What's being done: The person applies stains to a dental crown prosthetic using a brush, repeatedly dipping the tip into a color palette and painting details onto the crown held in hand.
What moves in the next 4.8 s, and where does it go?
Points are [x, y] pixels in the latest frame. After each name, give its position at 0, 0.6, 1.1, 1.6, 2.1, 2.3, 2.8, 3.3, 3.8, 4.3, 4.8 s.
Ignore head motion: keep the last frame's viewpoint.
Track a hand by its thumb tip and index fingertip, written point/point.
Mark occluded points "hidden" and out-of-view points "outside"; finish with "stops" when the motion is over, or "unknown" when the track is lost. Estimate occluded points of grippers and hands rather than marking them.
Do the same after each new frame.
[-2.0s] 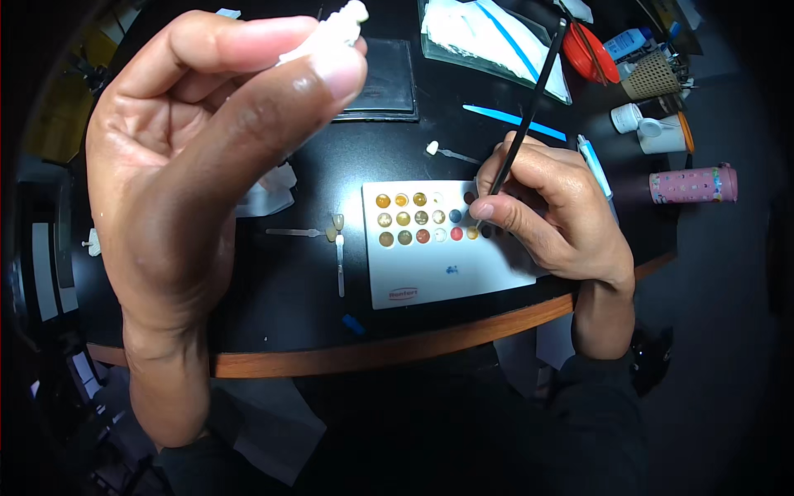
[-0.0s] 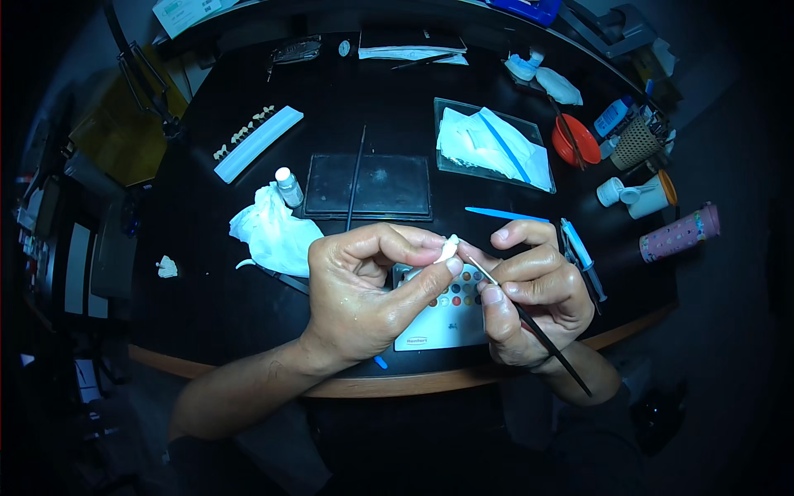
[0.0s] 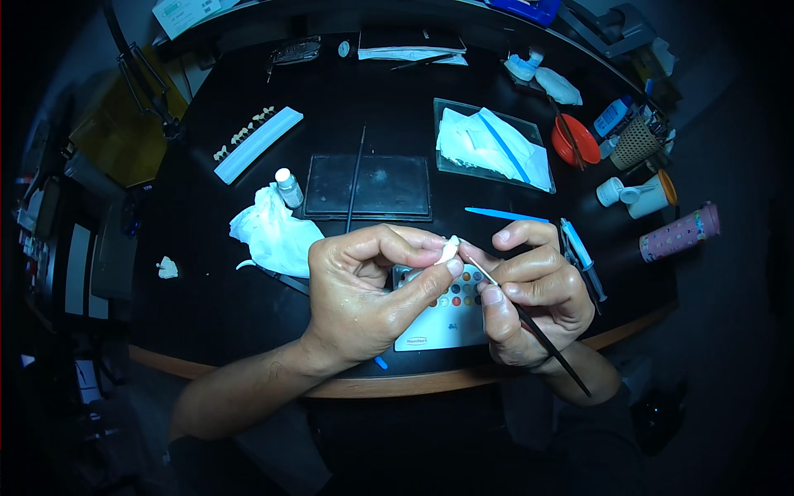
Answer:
white dental model with crown: [448, 250] [451, 256] [454, 256] [453, 257] [420, 222] [396, 209] [382, 195] [380, 185] [384, 188] [379, 184] [376, 185]
fine black staining brush: [527, 321] [525, 325] [524, 322] [523, 323] [570, 250] [552, 236] [539, 241] [491, 281] [489, 284] [556, 242] [538, 253]
left hand: [444, 268]/[433, 266] [455, 275]/[441, 276] [453, 274]/[443, 275] [451, 275]/[442, 276] [415, 239]/[408, 241] [387, 233]/[382, 228] [376, 220]/[370, 213] [373, 213]/[370, 200] [375, 215]/[372, 200] [373, 213]/[364, 208] [369, 212]/[354, 210]
right hand: [482, 283]/[507, 289] [478, 283]/[502, 293] [477, 283]/[502, 292] [478, 285]/[503, 293] [524, 240]/[530, 231] [507, 256]/[507, 246] [492, 262]/[492, 261] [441, 286]/[437, 277] [438, 286]/[435, 280] [518, 269]/[515, 268] [495, 281]/[494, 280]

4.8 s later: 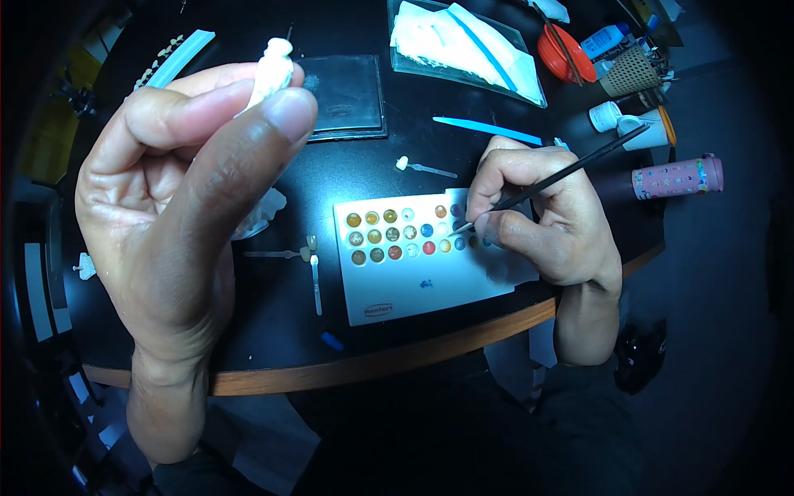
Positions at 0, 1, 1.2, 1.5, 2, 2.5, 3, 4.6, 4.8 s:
white dental model with crown: [272, 74] [291, 75] [299, 75] [296, 75] [292, 77] [299, 81] [344, 126] [426, 193] [427, 195]
fine black staining brush: [547, 182] [495, 144] [495, 143] [496, 141] [497, 142] [498, 144] [605, 194] [546, 309] [544, 309]
left hand: [261, 126]/[237, 128] [245, 140]/[227, 126] [241, 135]/[230, 114] [272, 133]/[253, 121] [285, 139]/[262, 123] [294, 136]/[271, 123] [347, 161]/[313, 161] [427, 224]/[405, 231] [429, 228]/[404, 235]
right hand: [486, 219]/[484, 218] [446, 219]/[455, 217] [448, 217]/[457, 217] [449, 214]/[457, 215] [448, 216]/[455, 216] [450, 216]/[459, 218] [543, 202]/[558, 183] [469, 239]/[518, 259] [468, 237]/[519, 257]

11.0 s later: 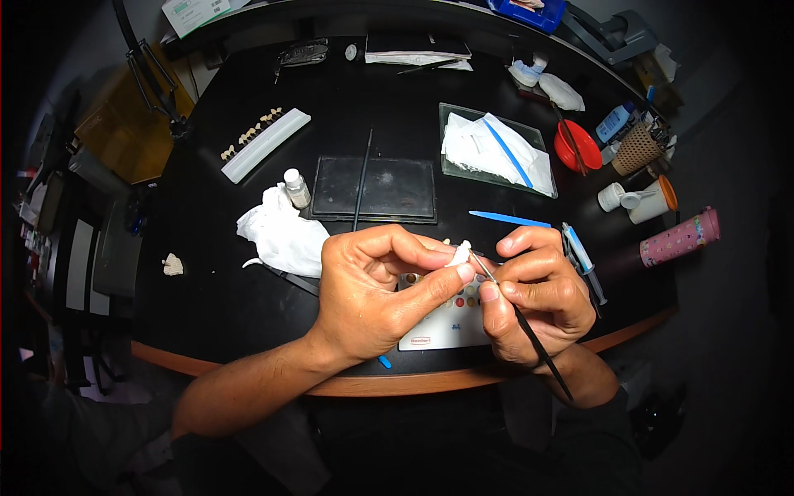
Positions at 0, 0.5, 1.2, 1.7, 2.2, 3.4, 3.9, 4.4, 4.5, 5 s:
fine black staining brush: [522, 322] [523, 323] [522, 327] [521, 326] [521, 327] [522, 326] [522, 323] [523, 324] [527, 330] [511, 344]
right hand: [479, 283]/[505, 293] [481, 284]/[508, 294] [481, 288]/[509, 297] [479, 286]/[506, 298] [478, 286]/[504, 296] [481, 285]/[506, 294] [480, 283]/[506, 291] [482, 285]/[506, 293] [484, 292]/[508, 299] [476, 311]/[491, 312]

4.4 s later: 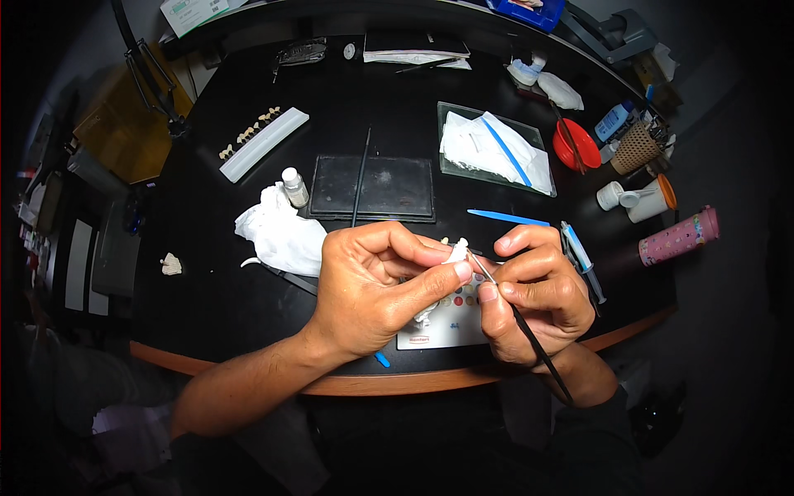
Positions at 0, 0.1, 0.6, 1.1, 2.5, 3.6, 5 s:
white dental model with crown: [457, 253] [453, 252] [449, 249] [425, 270] [431, 269] stops
fine black staining brush: [521, 322] [526, 328] [510, 343] [558, 293] [551, 324] [547, 333] [556, 315]
left hand: [450, 267]/[437, 266] [450, 266]/[436, 264] [448, 266]/[434, 259] [451, 280]/[450, 261] [454, 284]/[457, 268] stops
right hand: [480, 283]/[504, 292] [483, 291]/[507, 297] [474, 309]/[489, 311] [519, 283]/[531, 274] [505, 298]/[518, 299] [503, 300]/[517, 307] [513, 293]/[524, 297]

